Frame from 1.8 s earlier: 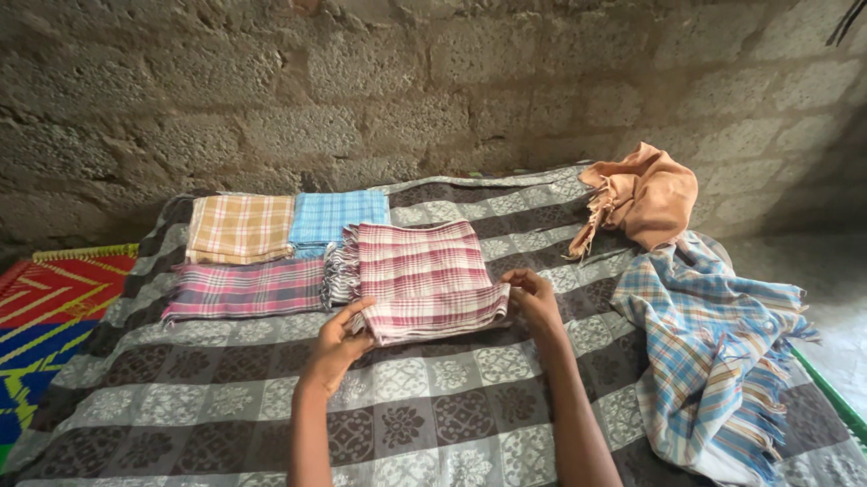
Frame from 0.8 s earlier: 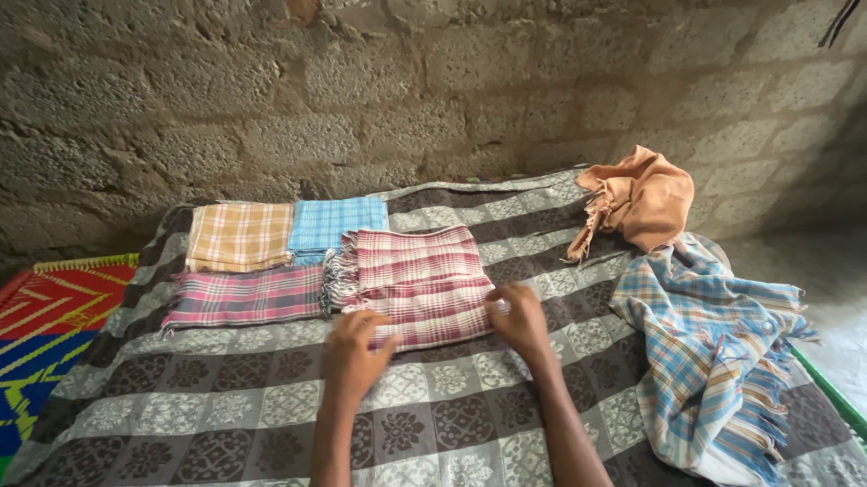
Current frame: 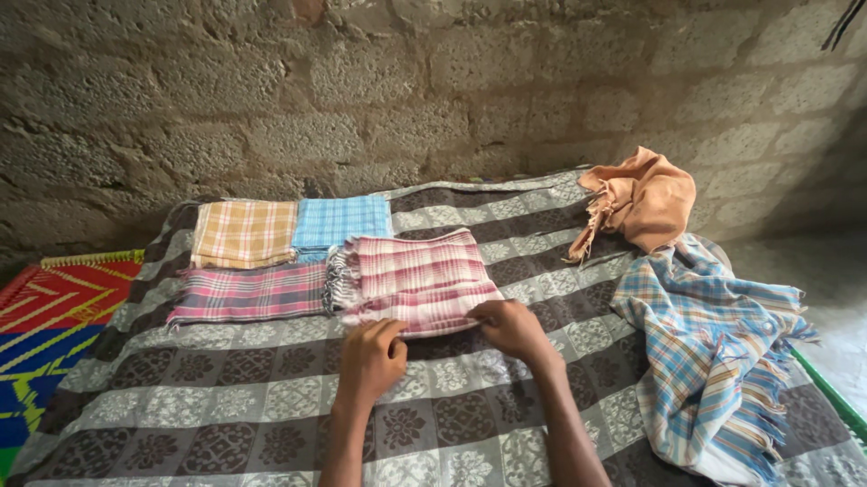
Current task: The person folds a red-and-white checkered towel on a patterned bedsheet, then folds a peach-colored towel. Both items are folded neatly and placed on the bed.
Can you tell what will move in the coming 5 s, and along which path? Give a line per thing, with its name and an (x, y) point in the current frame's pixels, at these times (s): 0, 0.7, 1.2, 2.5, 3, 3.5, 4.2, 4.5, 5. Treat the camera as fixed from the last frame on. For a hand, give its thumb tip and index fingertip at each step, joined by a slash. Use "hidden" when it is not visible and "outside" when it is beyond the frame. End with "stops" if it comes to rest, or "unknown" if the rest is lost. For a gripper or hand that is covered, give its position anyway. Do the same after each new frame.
red-and-white checkered towel: (423, 284) (440, 330) (434, 332) (427, 328) (427, 326) (431, 335) (424, 332) (429, 331) (433, 332)
left hand: (395, 339)/(403, 325) (403, 342)/(397, 325) (395, 344)/(391, 337) (373, 319)/(355, 291) (384, 312)/(350, 300) (378, 309)/(372, 294) (350, 293)/(341, 289) (359, 297)/(349, 287) (386, 327)/(374, 312)
right hand: (487, 324)/(471, 314) (492, 332)/(492, 315) (497, 325)/(494, 315) (485, 297)/(489, 274) (472, 284)/(483, 275) (479, 281)/(480, 276) (475, 274)/(482, 269) (486, 280)/(490, 274) (489, 297)/(488, 296)

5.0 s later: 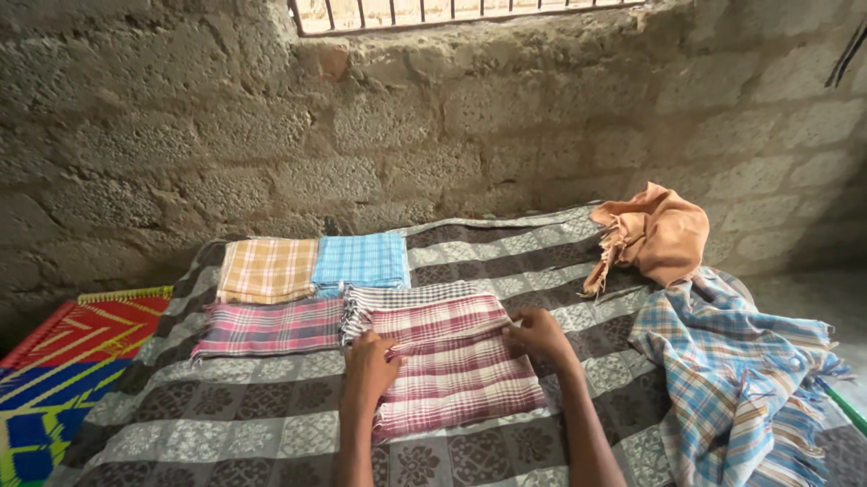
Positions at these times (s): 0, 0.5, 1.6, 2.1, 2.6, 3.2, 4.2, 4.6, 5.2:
red-and-white checkered towel: (451, 363) (450, 345) (442, 335) (433, 305) (436, 312) (435, 336) (472, 260) stops
left hand: (404, 357)/(394, 341) (390, 325)/(374, 302) (386, 365)/(390, 355) (370, 319)/(362, 301) (386, 324)/(372, 335) (376, 340)/(367, 323) (398, 311)/(392, 293) (455, 341)/(458, 325) (544, 369)/(548, 357)
right hand: (507, 328)/(506, 326) (492, 310)/(504, 289) (512, 345)/(519, 328) (516, 301)/(515, 293) (493, 312)/(503, 316) (501, 324)/(508, 301) (522, 298)/(524, 293) (530, 322)/(533, 313) (631, 339)/(641, 336)

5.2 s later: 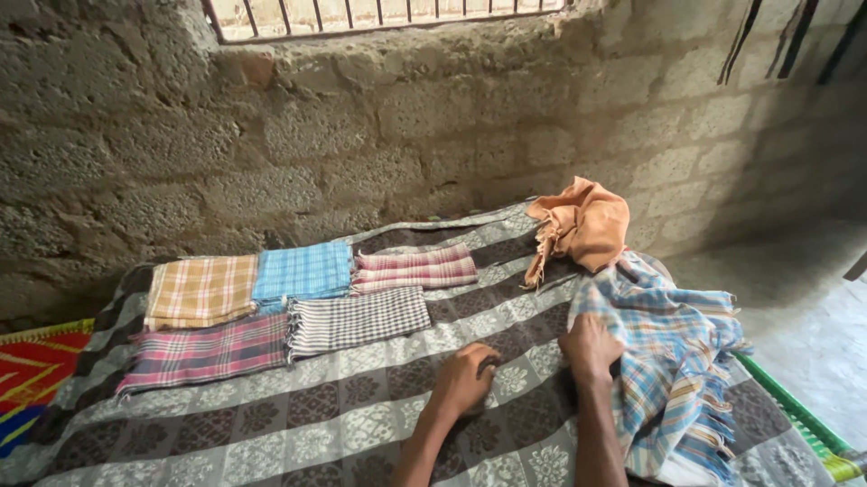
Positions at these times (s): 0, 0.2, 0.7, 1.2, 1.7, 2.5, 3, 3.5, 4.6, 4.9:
peach fringed towel: (584, 223) (584, 223) (584, 223) (582, 224) (586, 223) (577, 225) (567, 235) (506, 259) stops
large blue, white and tan plaid towel: (660, 354) (655, 356) (610, 350) (617, 348) stops
left hand: (493, 368)/(496, 355) (493, 360)/(492, 345) (507, 383)/(505, 360) (495, 369)/(501, 366) (496, 368)/(503, 365) (459, 356)/(466, 355) (455, 355)/(461, 352) (417, 329)/(422, 327) (418, 345)/(421, 339) (446, 351)/(438, 346)
right hand: (572, 331)/(581, 326) (558, 317)/(563, 316) (465, 320)/(460, 307) (509, 286)/(515, 271) (519, 277)/(525, 273) (508, 281)/(520, 278) (483, 284)/(486, 282) (445, 339)/(442, 338) (519, 279)/(537, 278) (492, 282)/(489, 272)

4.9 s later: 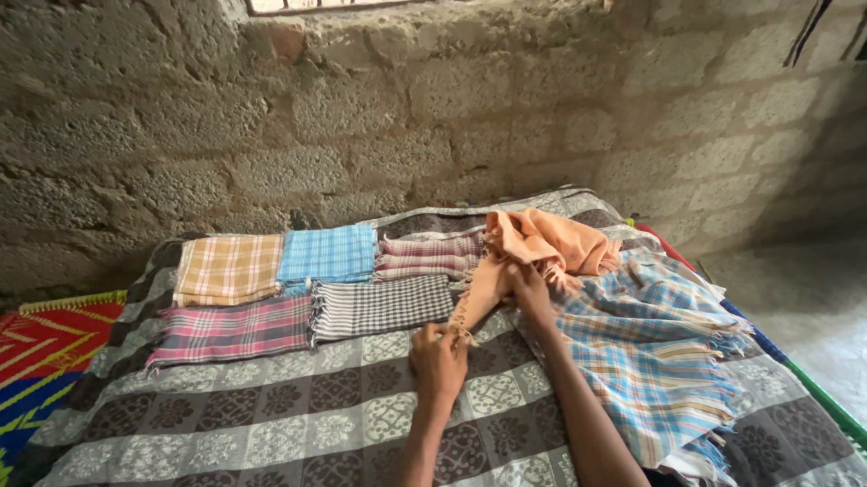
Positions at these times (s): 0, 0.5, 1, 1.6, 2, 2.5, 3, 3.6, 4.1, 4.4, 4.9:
peach fringed towel: (534, 249) (541, 253) (541, 253) (533, 259) (515, 271) (474, 283) (466, 291) (465, 296) (469, 297) (463, 295) (459, 302)
left hand: (464, 341)/(456, 335) (488, 364)/(491, 352) (492, 343)/(488, 335) (487, 306)/(478, 306) (435, 309)/(438, 310) (321, 326)/(323, 323) (282, 339)/(274, 334) (442, 329)/(441, 291) (427, 313)/(413, 294) (434, 305)/(428, 297) (443, 307)/(428, 287)
right hand: (513, 272)/(510, 262) (493, 289)/(498, 285) (527, 279)/(517, 281) (501, 286)/(496, 280) (548, 271)/(538, 266) (604, 276)/(604, 264) (590, 258)/(589, 254) (481, 302)/(473, 267) (483, 290)/(501, 259) (478, 293)/(489, 278) (475, 314)/(466, 282)

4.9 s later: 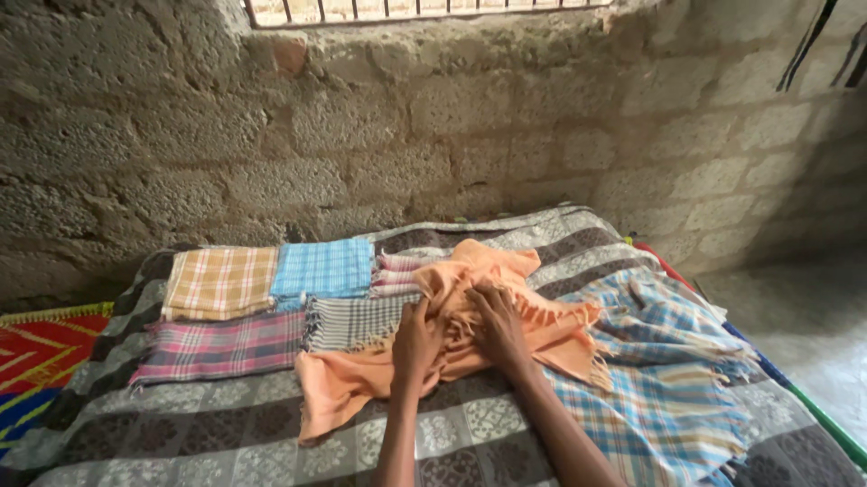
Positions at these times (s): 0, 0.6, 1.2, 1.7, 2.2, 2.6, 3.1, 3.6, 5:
peach fringed towel: (461, 311) (463, 307) (458, 303) (460, 308) (460, 309) (469, 306) (503, 320) (500, 324) (525, 324)
left hand: (444, 316)/(429, 296) (442, 315)/(442, 292) (333, 322)/(334, 317) (328, 313)/(287, 318) (384, 312)/(365, 298) (357, 316)/(334, 291) (294, 339)/(270, 319) (306, 321)/(326, 319) (301, 356)/(306, 358)
right hand: (476, 323)/(468, 291) (487, 300)/(481, 304) (631, 274)/(623, 265) (562, 281)/(568, 270) (476, 324)/(480, 319) (570, 281)/(565, 278) (719, 279)/(735, 280) (586, 265)/(596, 249) (430, 324)/(432, 330)

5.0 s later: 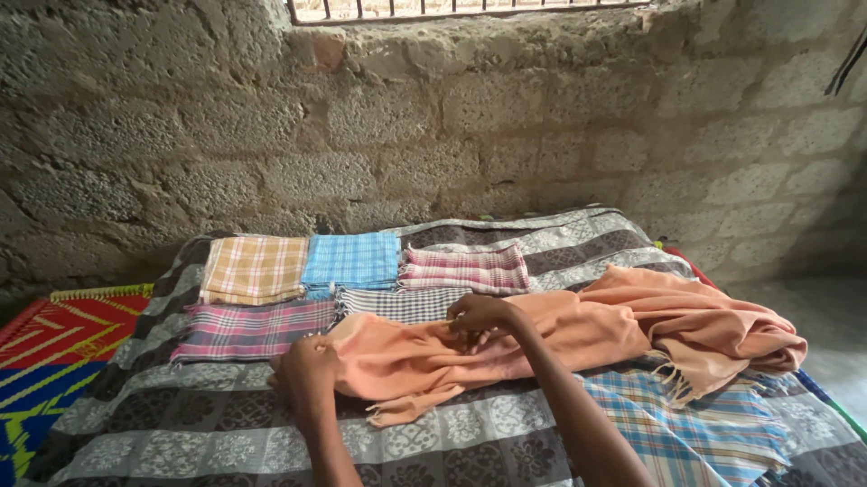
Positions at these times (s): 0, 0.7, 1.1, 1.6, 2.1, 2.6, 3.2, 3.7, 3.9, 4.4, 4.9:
peach fringed towel: (549, 331) (536, 323) (525, 316) (518, 309) (505, 312) (507, 314) (493, 338) (488, 355) stops
left hand: (328, 349)/(331, 350) (375, 352)/(373, 353) (400, 354)/(398, 356) (338, 328)/(342, 308) (366, 332)/(354, 308) (311, 328)/(301, 307) (315, 386)/(302, 414) (323, 372)/(315, 374) (349, 364)/(333, 353) (359, 352)/(345, 367) (371, 364)/(354, 368)
right hand: (453, 326)/(455, 332) (462, 320)/(458, 302) (432, 388)/(433, 375) (432, 368)/(430, 349) (429, 361)/(431, 333) (441, 359)/(436, 340) (412, 458)/(393, 458) outside outside (402, 382)/(399, 383) (381, 352)/(382, 351)

